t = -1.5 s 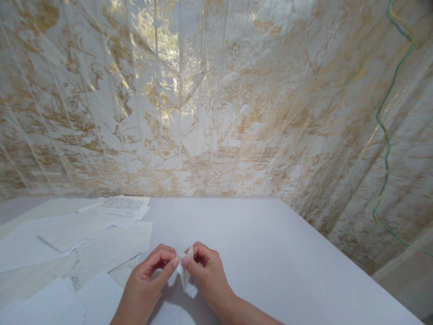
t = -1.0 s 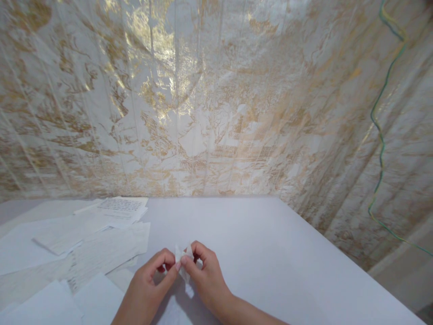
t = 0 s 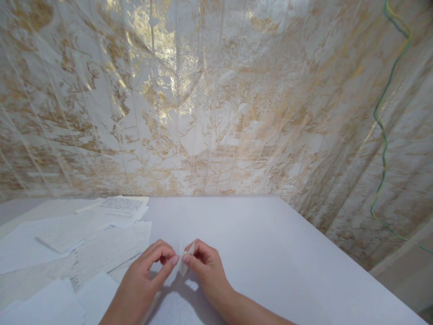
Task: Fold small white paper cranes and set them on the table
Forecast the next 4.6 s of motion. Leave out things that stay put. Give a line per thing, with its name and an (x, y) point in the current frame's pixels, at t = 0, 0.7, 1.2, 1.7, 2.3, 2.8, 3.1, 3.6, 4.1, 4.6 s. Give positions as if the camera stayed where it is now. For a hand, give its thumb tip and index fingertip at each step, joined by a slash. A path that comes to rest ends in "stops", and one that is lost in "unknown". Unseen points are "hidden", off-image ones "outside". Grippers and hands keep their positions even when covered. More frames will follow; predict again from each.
left hand: (178, 256)/(172, 269) (177, 256)/(169, 274) (177, 260)/(172, 271) (176, 265)/(171, 273) (176, 260)/(168, 272) (181, 261)/(171, 273) (178, 263)/(167, 278) (177, 262)/(170, 273) (181, 261)/(173, 275) (189, 272)/(177, 289)
right hand: (183, 257)/(187, 265) (181, 257)/(186, 268) (180, 257)/(183, 269) (177, 260)/(175, 270) (180, 257)/(180, 268) (182, 257)/(188, 271) (182, 258)/(189, 272) (181, 260)/(187, 265) (182, 258)/(187, 264) (190, 250)/(195, 260)

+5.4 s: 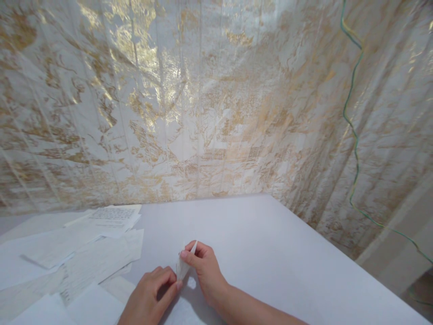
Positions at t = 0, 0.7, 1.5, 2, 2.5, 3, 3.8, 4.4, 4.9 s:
small white paper crane: (183, 265) (177, 270) (178, 268) (179, 264) (180, 265) (178, 262) (184, 257) (185, 259) (174, 267)
left hand: (183, 280)/(172, 299) (171, 264)/(169, 268) (171, 266)/(162, 278) (171, 261)/(169, 272) (173, 260)/(170, 271) (171, 256)/(169, 274) (174, 261)/(172, 270) (176, 269)/(170, 284) (172, 261)/(160, 280)
right hand: (179, 254)/(185, 259) (173, 260)/(177, 266) (167, 267)/(169, 278) (172, 261)/(170, 267) (173, 261)/(169, 268) (171, 261)/(171, 263) (173, 259)/(175, 268) (173, 259)/(179, 268) (176, 257)/(175, 248)

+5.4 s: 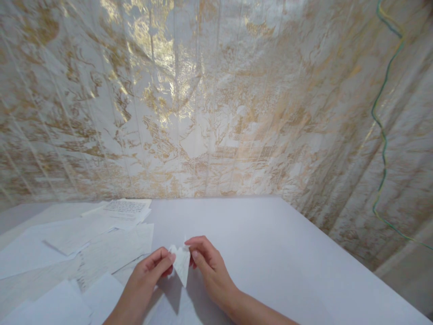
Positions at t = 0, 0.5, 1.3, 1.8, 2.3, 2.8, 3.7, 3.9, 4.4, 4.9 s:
small white paper crane: (181, 263) (183, 264) (183, 262) (183, 253) (182, 257) (181, 260) (178, 268) (178, 267) (182, 262) (184, 262)
left hand: (177, 251)/(166, 272) (178, 258)/(172, 274) (182, 261)/(169, 274) (181, 258)/(178, 261) (180, 258)/(169, 266) (184, 264)/(170, 279) (179, 257)/(177, 267) (180, 257)/(177, 265) (187, 267)/(175, 279) (183, 270)/(171, 283)
right hand: (190, 253)/(186, 246) (187, 256)/(192, 259) (184, 255)/(190, 255) (186, 255)/(189, 259) (183, 258)/(193, 260) (181, 261)/(190, 264) (177, 266)/(185, 271) (178, 265)/(187, 269) (180, 262)/(185, 261) (177, 267)/(177, 264)

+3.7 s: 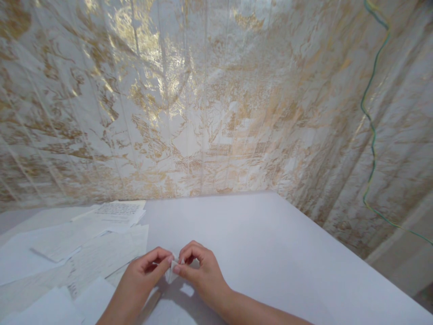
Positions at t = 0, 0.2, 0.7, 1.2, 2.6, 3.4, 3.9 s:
small white paper crane: (173, 268) (173, 268) (178, 263) (179, 262) (178, 271) (176, 263) (174, 265)
left hand: (174, 257)/(172, 268) (174, 257)/(172, 266) (182, 267)/(171, 280) (179, 270)/(166, 284) (186, 276)/(177, 291) (181, 270)/(178, 282) (181, 271)/(176, 285)
right hand: (171, 267)/(180, 272) (173, 265)/(183, 269) (175, 263)/(181, 262) (172, 267)/(172, 265) (178, 257)/(178, 268) (181, 255)/(188, 252) (182, 252)/(186, 266)

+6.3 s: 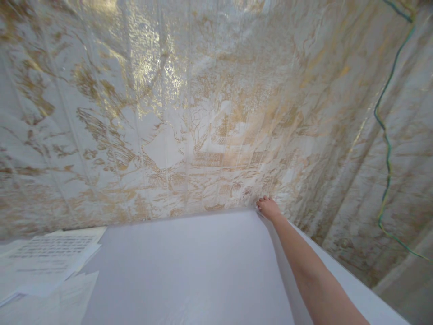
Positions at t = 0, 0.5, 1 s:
right hand: (255, 207)/(255, 202) (241, 222)/(233, 213) outside

